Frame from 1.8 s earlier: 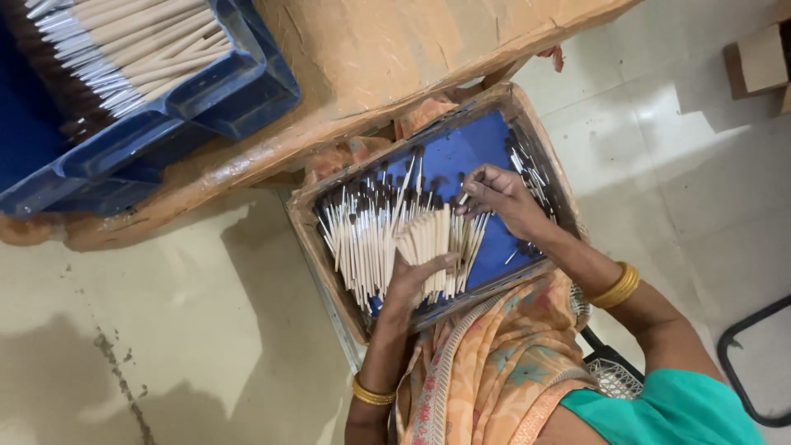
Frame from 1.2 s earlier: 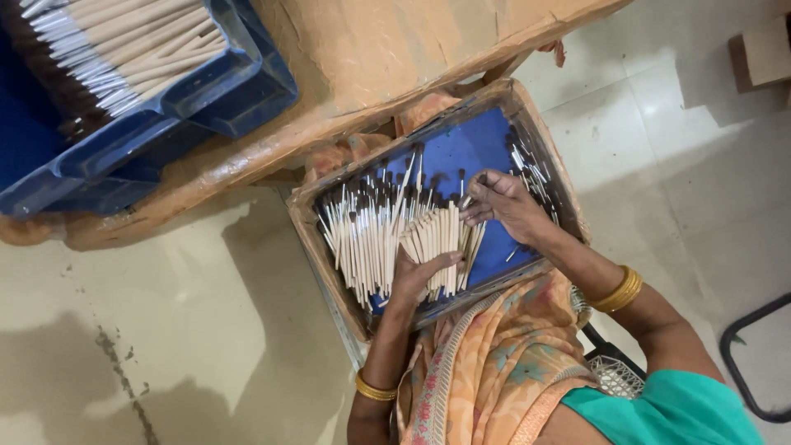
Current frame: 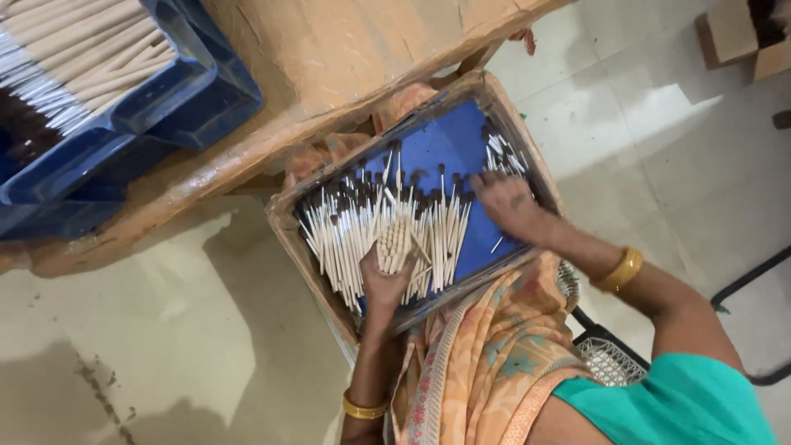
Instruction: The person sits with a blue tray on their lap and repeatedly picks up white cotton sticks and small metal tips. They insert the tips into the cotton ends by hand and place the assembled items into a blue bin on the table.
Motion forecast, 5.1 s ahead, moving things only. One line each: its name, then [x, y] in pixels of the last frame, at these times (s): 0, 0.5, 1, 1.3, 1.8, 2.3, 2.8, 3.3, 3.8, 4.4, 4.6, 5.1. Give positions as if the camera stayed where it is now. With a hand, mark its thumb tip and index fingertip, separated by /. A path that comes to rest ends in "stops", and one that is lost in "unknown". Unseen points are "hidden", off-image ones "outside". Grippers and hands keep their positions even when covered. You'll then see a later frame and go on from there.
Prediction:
bundle of wooden sticks: [394, 246] [408, 251] [450, 259] [425, 257] [412, 252] [414, 250] [403, 263] [413, 254] [424, 247] [393, 256] [401, 251] [413, 244]
metal brush tip: hidden hidden hidden hidden hidden hidden hidden hidden hidden hidden [467, 157] [456, 198]
left hand: [414, 255]/[403, 240] [435, 263]/[423, 239] [452, 271]/[443, 247] [448, 265]/[437, 245] [436, 264]/[437, 252] [436, 261]/[437, 250] [422, 275]/[410, 262] [436, 264]/[429, 244] [442, 261]/[436, 245] [423, 268]/[409, 252] [428, 253]/[417, 239] [441, 256]/[433, 243]
right hand: [486, 194]/[481, 184] [471, 189]/[468, 189] [462, 210]/[465, 212] [458, 212]/[456, 212] [454, 224]/[442, 222] [455, 224]/[444, 219] [481, 203]/[480, 186] [459, 200]/[455, 200] [451, 217]/[452, 217] [462, 149]/[464, 141] [458, 162]/[458, 164] [454, 202]/[454, 205]

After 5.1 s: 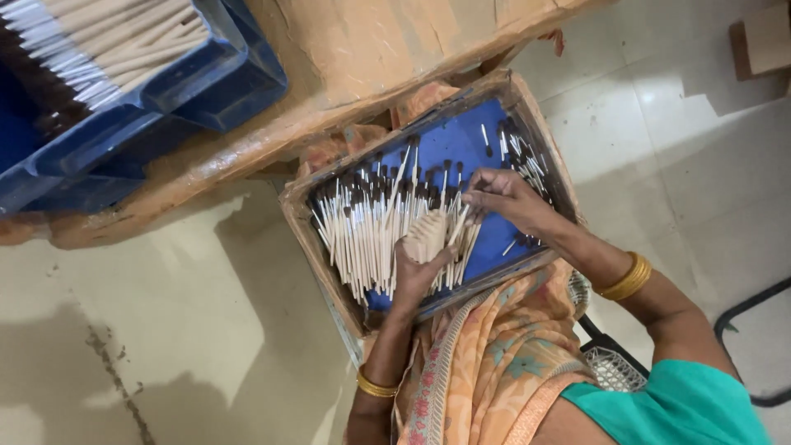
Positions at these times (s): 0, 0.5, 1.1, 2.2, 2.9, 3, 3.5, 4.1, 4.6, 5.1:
bundle of wooden sticks: [426, 239] [408, 266] [417, 248] [409, 250] [420, 261] [411, 264] [409, 251] [445, 259] [402, 260] [405, 243]
left hand: [453, 252]/[446, 238] [437, 281]/[425, 265] [440, 255]/[436, 243] [434, 254]/[427, 239] [436, 261]/[427, 247] [432, 269]/[421, 257] [435, 254]/[430, 240] [450, 263]/[442, 242] [426, 266]/[416, 257] [432, 248]/[420, 232]
right hand: [470, 199]/[470, 202] [506, 193]/[490, 181] [475, 192]/[473, 196] [467, 179]/[464, 181] [490, 214]/[498, 200] [506, 212]/[503, 202] [469, 186]/[467, 185] [463, 207]/[465, 205] [490, 168]/[490, 159] [464, 186]/[463, 184]

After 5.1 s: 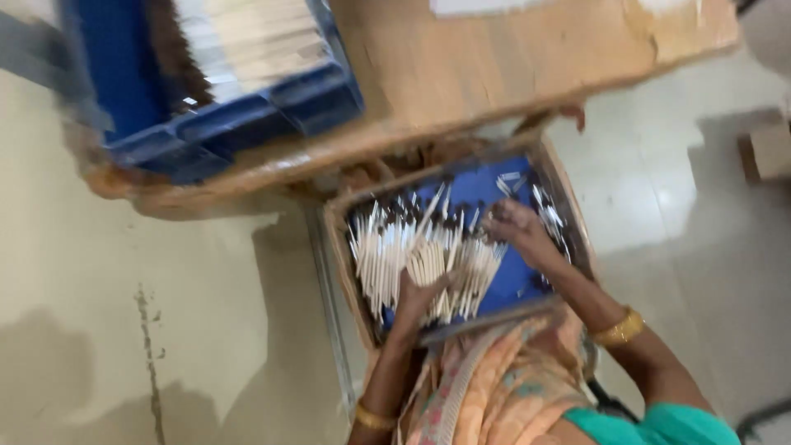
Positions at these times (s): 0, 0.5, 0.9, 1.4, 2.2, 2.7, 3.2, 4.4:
bundle of wooden sticks: [428, 268] [438, 267] [453, 278] [414, 278] [440, 265] [422, 289] [429, 272] [435, 271]
metal brush tip: [489, 216] [489, 227] [488, 238] hidden hidden hidden hidden hidden
left hand: [453, 276]/[443, 260] [461, 273]/[458, 259] [464, 281]/[459, 269] [439, 285]/[429, 278] [467, 272]/[461, 260] [444, 296]/[431, 282] [451, 277]/[449, 266] [459, 272]/[456, 262]
right hand: [489, 222]/[487, 221] [491, 221]/[489, 221] [483, 236]/[479, 237] [503, 188]/[504, 184] [488, 232]/[488, 233] [486, 197]/[491, 179] [482, 226]/[477, 227] [482, 233]/[477, 237]

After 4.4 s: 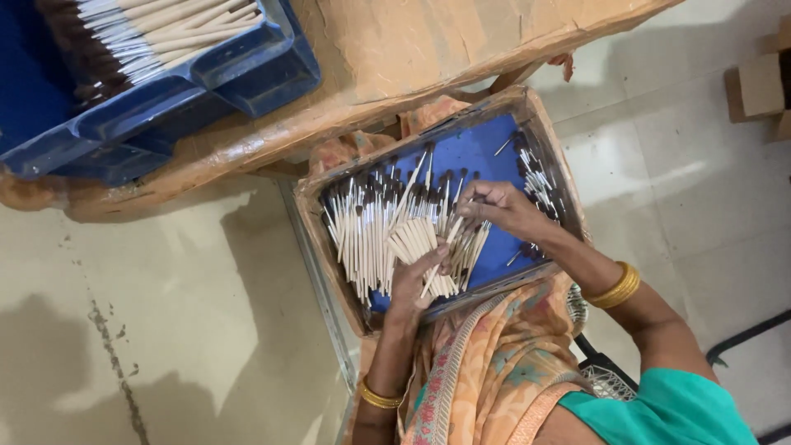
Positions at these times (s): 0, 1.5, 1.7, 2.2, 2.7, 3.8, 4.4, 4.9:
bundle of wooden sticks: [418, 250] [439, 264] [395, 260] [397, 267] [392, 265] [423, 244] [437, 245] [398, 265]
left hand: [443, 249]/[439, 238] [444, 266]/[436, 249] [415, 260]/[406, 249] [419, 267]/[414, 261] [414, 262]/[408, 251] [444, 249]/[446, 237] [453, 250]/[436, 236] [418, 268]/[411, 257]
right hand: [465, 207]/[460, 211] [481, 216]/[477, 219] [508, 265]/[511, 259] [499, 195]/[500, 173] [498, 197]/[496, 186] [478, 192]/[476, 195] [471, 206]/[471, 208] [491, 162]/[483, 151]

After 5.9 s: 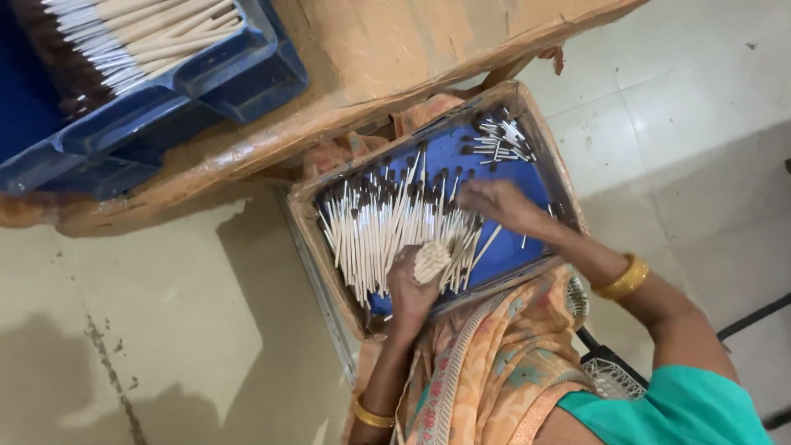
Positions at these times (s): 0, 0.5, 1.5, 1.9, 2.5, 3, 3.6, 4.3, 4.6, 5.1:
bundle of wooden sticks: [430, 261] [411, 255] [418, 267] [411, 252] [440, 248] [400, 268] [417, 255] [439, 261] [406, 270] [399, 261]
metal brush tip: hidden hidden hidden [485, 151] [473, 205] hidden hidden hidden hidden hidden
metal brush tip: hidden hidden hidden hidden hidden hidden [464, 181] [464, 210] hidden hidden
left hand: [441, 264]/[433, 252] [435, 255]/[428, 245] [433, 268]/[426, 255] [436, 247]/[430, 237] [452, 249]/[449, 239] [422, 269]/[419, 263] [442, 259]/[439, 250] [445, 262]/[443, 250] [426, 275]/[422, 270] [421, 263]/[418, 259]
right hand: [472, 200]/[466, 200] [471, 173]/[476, 166] [483, 170]/[486, 168] [479, 160]/[481, 149] [471, 205]/[471, 206] [479, 187]/[461, 177] [465, 188]/[465, 179] [462, 217]/[459, 218] [493, 182]/[487, 165] [497, 180]/[496, 174]

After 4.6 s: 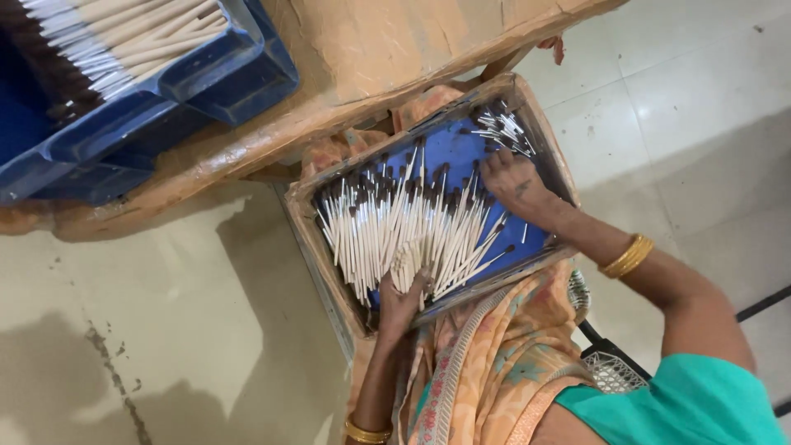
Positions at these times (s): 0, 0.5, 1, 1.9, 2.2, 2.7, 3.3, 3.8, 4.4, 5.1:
bundle of wooden sticks: [407, 267] [400, 259] [415, 253] [404, 263] [415, 255] [399, 274] [414, 254] [429, 256] [396, 272] [424, 262]
metal brush tip: hidden hidden hidden [467, 168] [465, 205] hidden hidden hidden hidden hidden
left hand: [426, 272]/[422, 267] [422, 260]/[418, 256] [436, 252]/[437, 241] [429, 259]/[423, 248] [439, 253]/[439, 243] [419, 278]/[414, 267] [439, 252]/[434, 243] [444, 254]/[440, 248] [418, 271]/[408, 256] [443, 262]/[448, 252]
right hand: [493, 177]/[487, 160] [497, 175]/[496, 169] [466, 200]/[464, 201] [467, 170]/[467, 166] [463, 204]/[462, 204] [485, 158]/[483, 148] [462, 204]/[458, 204] [457, 206]/[456, 207] [472, 142]/[473, 138] [474, 214]/[470, 219]

